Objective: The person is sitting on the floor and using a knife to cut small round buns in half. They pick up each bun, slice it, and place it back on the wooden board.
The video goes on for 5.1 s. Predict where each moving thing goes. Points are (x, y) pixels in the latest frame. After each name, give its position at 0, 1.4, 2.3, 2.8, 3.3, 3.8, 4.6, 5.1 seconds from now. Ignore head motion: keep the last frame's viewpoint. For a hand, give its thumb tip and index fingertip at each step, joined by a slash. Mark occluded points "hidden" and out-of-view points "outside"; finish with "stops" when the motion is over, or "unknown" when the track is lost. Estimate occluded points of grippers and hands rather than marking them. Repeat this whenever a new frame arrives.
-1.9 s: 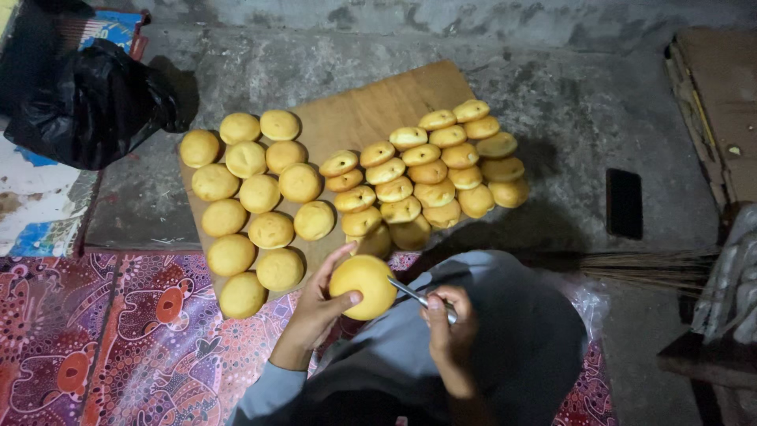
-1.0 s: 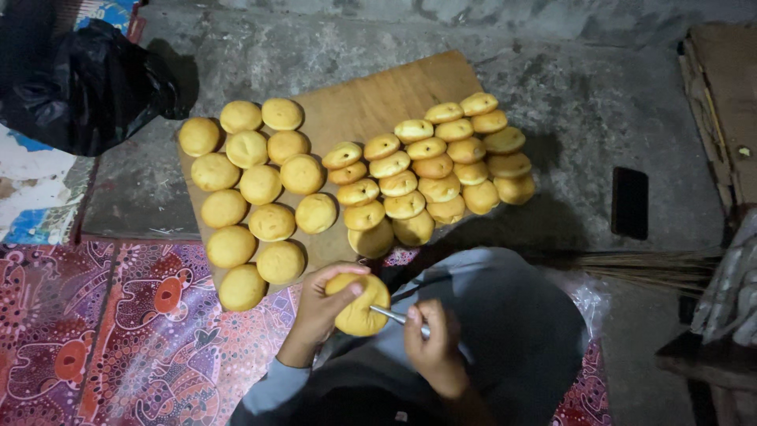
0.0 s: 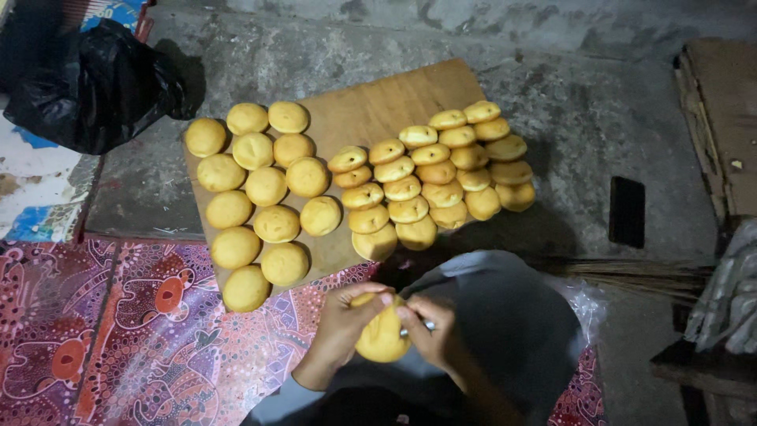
small metal knife: (420, 327) (414, 313) (393, 317) (376, 313) (420, 320) (415, 315) (406, 281) (411, 292)
round yellow bun: (381, 328) (369, 304) (362, 297) (363, 301) (347, 287) (333, 253) stops
round yellow bun: (319, 217) (319, 217) (319, 217) (319, 217) (319, 217) (319, 217) (339, 209) (362, 273)
left hand: (387, 298)/(391, 292) (386, 338)/(380, 273) (355, 320)/(382, 272) (363, 322)/(383, 276) (340, 311)/(361, 261) (336, 270)/(346, 235) (347, 222)/(325, 194) (343, 255)/(351, 243)
right hand: (399, 311)/(406, 321) (441, 297)/(434, 307) (390, 320)/(402, 320) (369, 321)/(379, 303) (427, 311)/(433, 310) (429, 310)/(436, 311) (412, 293)/(420, 290) (429, 290)/(423, 293)

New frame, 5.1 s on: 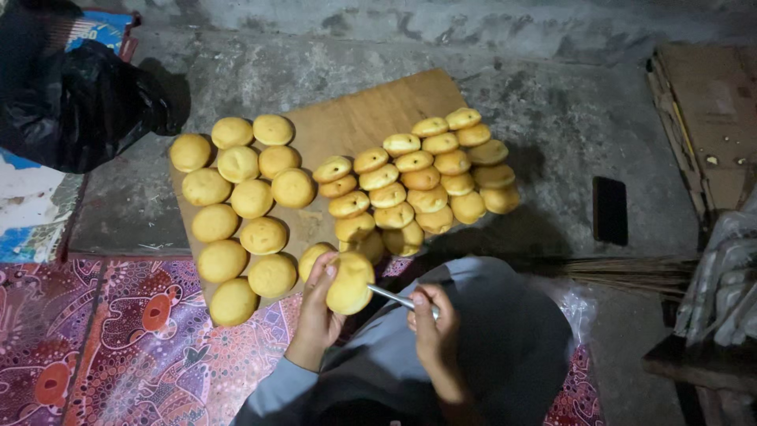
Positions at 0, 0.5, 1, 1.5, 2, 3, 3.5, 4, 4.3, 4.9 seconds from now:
small metal knife: (400, 299) (404, 310) (409, 322) (406, 314) (406, 322) (317, 328) (347, 323) (376, 318) (369, 320) (367, 288)
round yellow bun: (349, 283) (371, 307) (373, 313) (376, 305) (363, 306) (285, 338) (286, 341) (305, 253) (315, 256) (308, 252)
round yellow bun: (292, 188) (292, 188) (292, 188) (292, 188) (292, 188) (292, 188) (292, 188) (292, 188) (292, 188) (295, 207)
left hand: (331, 265)/(339, 253) (379, 295)/(380, 271) (382, 297)/(388, 279) (363, 291)/(365, 273) (355, 295)/(351, 279) (251, 321)/(265, 303) (317, 377)/(269, 308) (307, 276)/(308, 235) (322, 245)/(323, 227) (298, 199)/(277, 198)
right hand: (417, 297)/(412, 300) (394, 307)/(400, 314) (394, 306)/(395, 314) (410, 300)/(410, 306) (396, 295)/(394, 302) (295, 315)/(307, 329) (319, 307)/(319, 314) (411, 305)/(400, 314) (402, 306)/(392, 318) (391, 281)/(386, 291)

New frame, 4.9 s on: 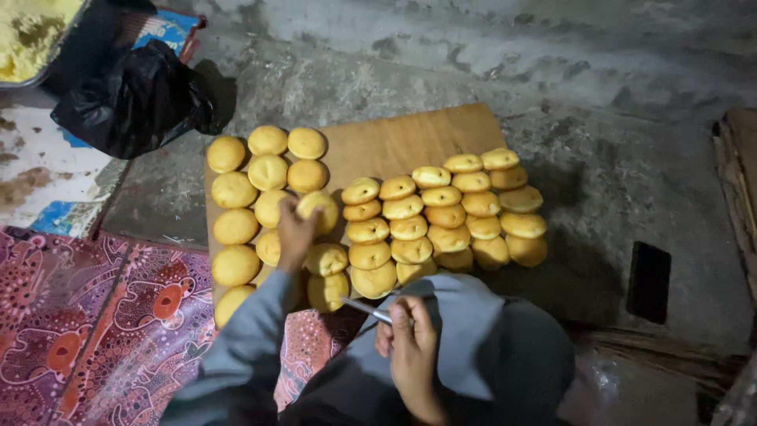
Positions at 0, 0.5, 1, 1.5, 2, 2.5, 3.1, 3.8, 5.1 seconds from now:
small metal knife: (370, 310) (369, 316) (352, 351) (341, 365) (354, 380) (364, 378) (378, 391) hidden (364, 367)
round yellow bun: (316, 213) (314, 313) (294, 322) (304, 339) (317, 355) (320, 362) (336, 374) (320, 364) (315, 236)
left hand: (320, 205)/(300, 201) (306, 313)/(306, 282) (273, 315)/(284, 282) (301, 324)/(304, 301) (311, 339)/(314, 315) (318, 341)/(327, 319) (333, 348)/(344, 331) (292, 345)/(317, 315) (301, 171)/(296, 166)
right hand: (396, 307)/(390, 316) (388, 319)/(382, 317) (366, 350)/(370, 353) (335, 344)/(342, 356) (359, 363)/(360, 361) (361, 354)/(362, 360) (364, 359)/(363, 365) (357, 334)/(357, 341) (415, 359)/(391, 355)

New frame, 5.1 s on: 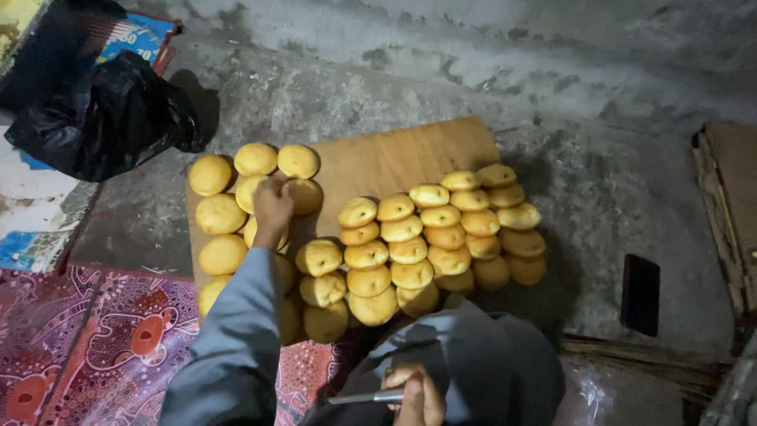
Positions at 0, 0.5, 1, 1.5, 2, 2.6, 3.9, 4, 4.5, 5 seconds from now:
small metal knife: (368, 396) (363, 368) (369, 380) (359, 385) (361, 404) (382, 414) outside outside (378, 402) (364, 401)
round golden-brown bun: (303, 196) (295, 212) (313, 341) (311, 353) (322, 383) (342, 394) (345, 411) (345, 410) (344, 393) (309, 377)
left hand: (292, 187)/(286, 182) (304, 209)/(273, 201) (296, 322)/(296, 304) (311, 339)/(302, 309) (332, 360)/(327, 333) (349, 376)/(349, 355) (349, 383)/(355, 359) (345, 386)/(351, 361) outside/(342, 353) (323, 412)/(319, 340)
right hand: (420, 385)/(395, 382) (401, 366)/(385, 362) (379, 388)/(382, 383) (368, 387)/(376, 393) (371, 382)/(373, 396) (381, 391)/(380, 394) (383, 401)/(380, 399) (389, 397)/(385, 396) (378, 373)/(377, 378) (389, 388)/(388, 398)

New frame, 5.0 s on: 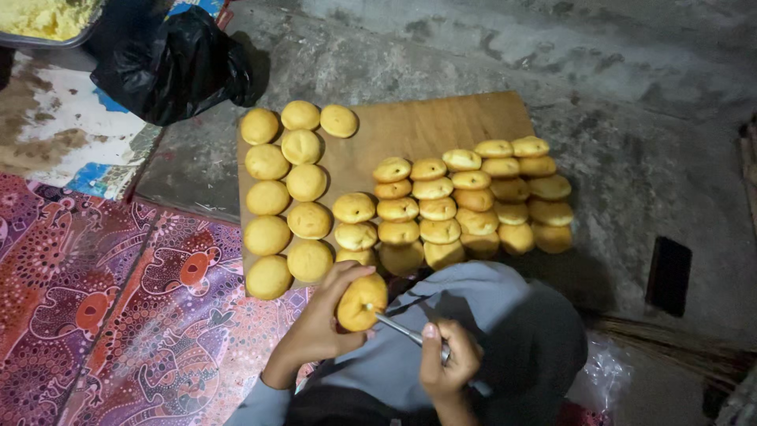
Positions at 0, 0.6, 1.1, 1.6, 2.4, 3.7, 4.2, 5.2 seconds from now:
small metal knife: (408, 333) (411, 339) (422, 353) (421, 336) (416, 303) (420, 326) (437, 338) (430, 337)
round golden-brown bun: (362, 302) (362, 184) stops
round yellow bun: (338, 121) (338, 121) (338, 121) (359, 132) (360, 265) (390, 303) (399, 312) (385, 319)
left hand: (371, 336)/(373, 270) (362, 200)/(370, 171) (353, 142)/(349, 139) (368, 134)/(349, 112) (353, 245)/(354, 227) (402, 286)/(395, 265) (395, 293)/(397, 275) (389, 291)/(394, 280)
right hand: (433, 323)/(431, 332) (432, 334)/(435, 336) (446, 347)/(453, 352) (447, 329)/(447, 337) (426, 309)/(429, 308) (415, 307)/(417, 320) (444, 317)/(439, 318) (413, 310)/(414, 322)

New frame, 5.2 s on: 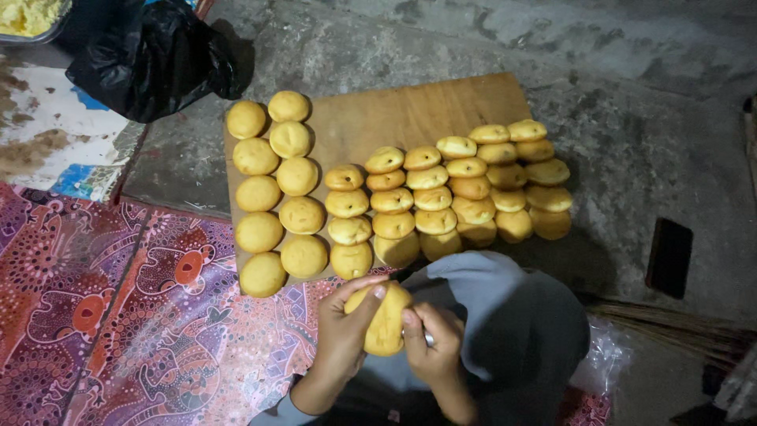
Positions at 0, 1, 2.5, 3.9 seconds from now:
small metal knife: (423, 336) (426, 336) (422, 301) (421, 295)
round yellow bun: (380, 317) (388, 313) (353, 160) (371, 236)
left hand: (380, 291)/(386, 279) (364, 285)/(381, 275) (349, 168)/(361, 150) (359, 229)/(362, 216)
right hand: (405, 309)/(407, 321) (420, 311)/(416, 316) (443, 294)/(443, 301) (423, 302)/(438, 300)

